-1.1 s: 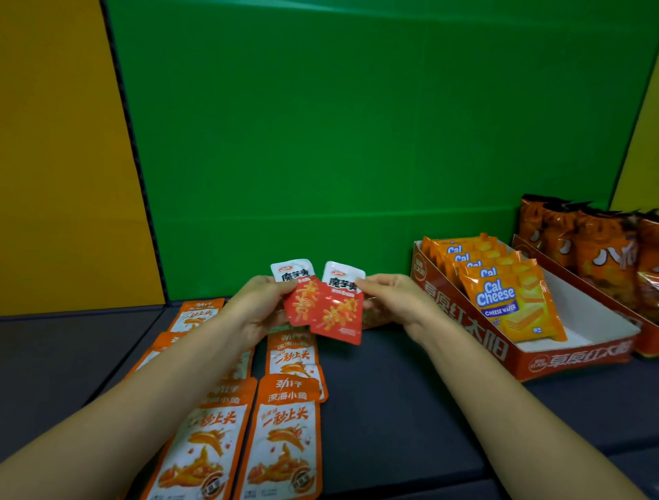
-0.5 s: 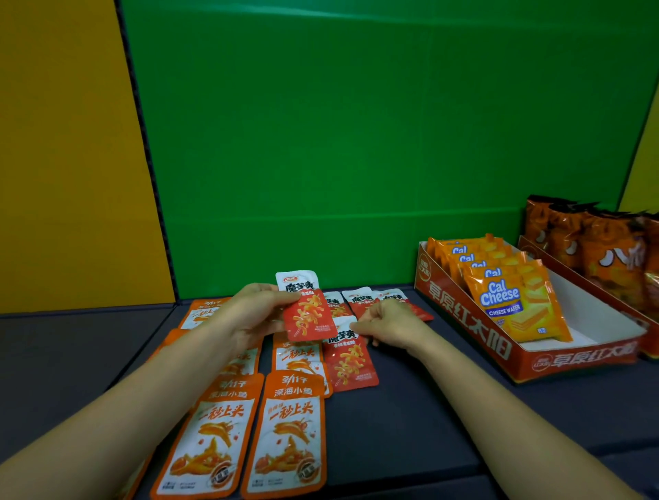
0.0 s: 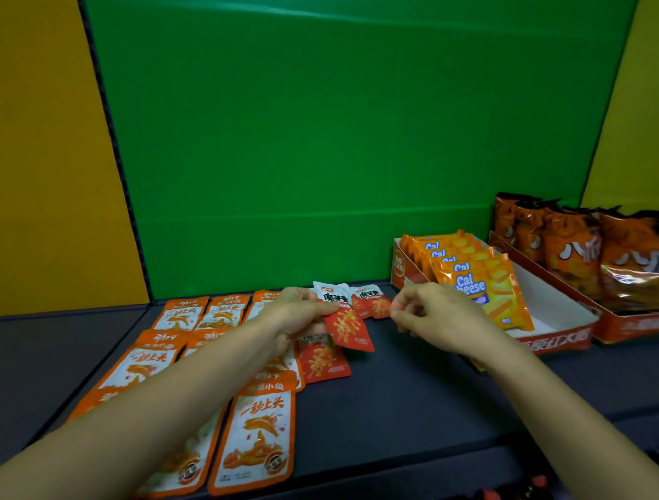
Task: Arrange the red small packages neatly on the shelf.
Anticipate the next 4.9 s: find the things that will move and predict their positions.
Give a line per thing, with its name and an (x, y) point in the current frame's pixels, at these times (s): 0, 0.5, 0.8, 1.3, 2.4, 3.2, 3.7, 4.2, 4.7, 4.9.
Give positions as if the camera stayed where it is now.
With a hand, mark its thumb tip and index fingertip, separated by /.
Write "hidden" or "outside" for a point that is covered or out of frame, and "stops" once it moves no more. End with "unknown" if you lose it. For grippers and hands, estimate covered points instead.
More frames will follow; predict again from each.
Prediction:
red and white snack packet: (343, 318) (374, 342) stops
left hand: (341, 306)/(324, 305) (372, 326)/(345, 312) (334, 306)/(323, 301) (4, 385)/outside outside outside outside outside outside outside
right hand: (390, 313)/(390, 318) (405, 323)/(407, 329) (386, 319)/(385, 323) (134, 363)/(132, 358) outside outside outside outside outside outside

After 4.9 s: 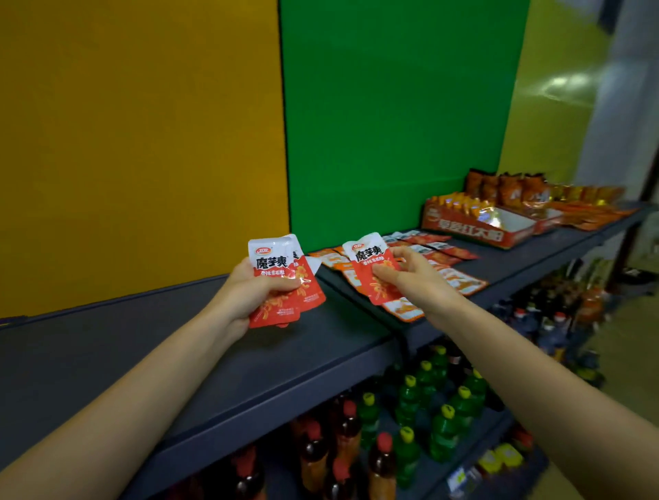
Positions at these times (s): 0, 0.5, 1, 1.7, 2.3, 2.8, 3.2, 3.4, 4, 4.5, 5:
red and white snack packet: (373, 268) (515, 256) (487, 241) (471, 244) (496, 232) (511, 234) stops
red and white snack packet: (312, 267) hidden hidden hidden hidden (470, 239) (466, 263) (457, 268) (465, 282) (465, 282) hidden
red and white snack packet: (308, 282) (426, 267) (439, 232) (440, 224) (461, 236) (476, 245) (459, 240) (457, 245) (486, 246) (493, 257) (494, 259)
red and white snack packet: (273, 282) (410, 264) (429, 228) (432, 225) (451, 241) (467, 253) (445, 248) (442, 252) (482, 247) (481, 255) (477, 260)
left hand: (302, 283)/(287, 260) (437, 266)/(418, 250) (449, 231)/(433, 218) (451, 225)/(436, 215) (468, 237)/(455, 229) (481, 245)/(469, 236) (462, 238)/(445, 234) (465, 240)/(438, 243) (492, 243)/(490, 238) (488, 245)/(476, 244) (482, 247)/(461, 244)
right hand: (373, 268)/(375, 255) (513, 251)/(512, 246) (487, 235)/(486, 229) (471, 242)/(467, 235) (479, 232)/(468, 227) (472, 237)/(487, 246) (465, 241)/(484, 247) (458, 245)/(477, 251) (486, 232)/(489, 248) (505, 237)/(508, 251) (503, 240)/(510, 250)

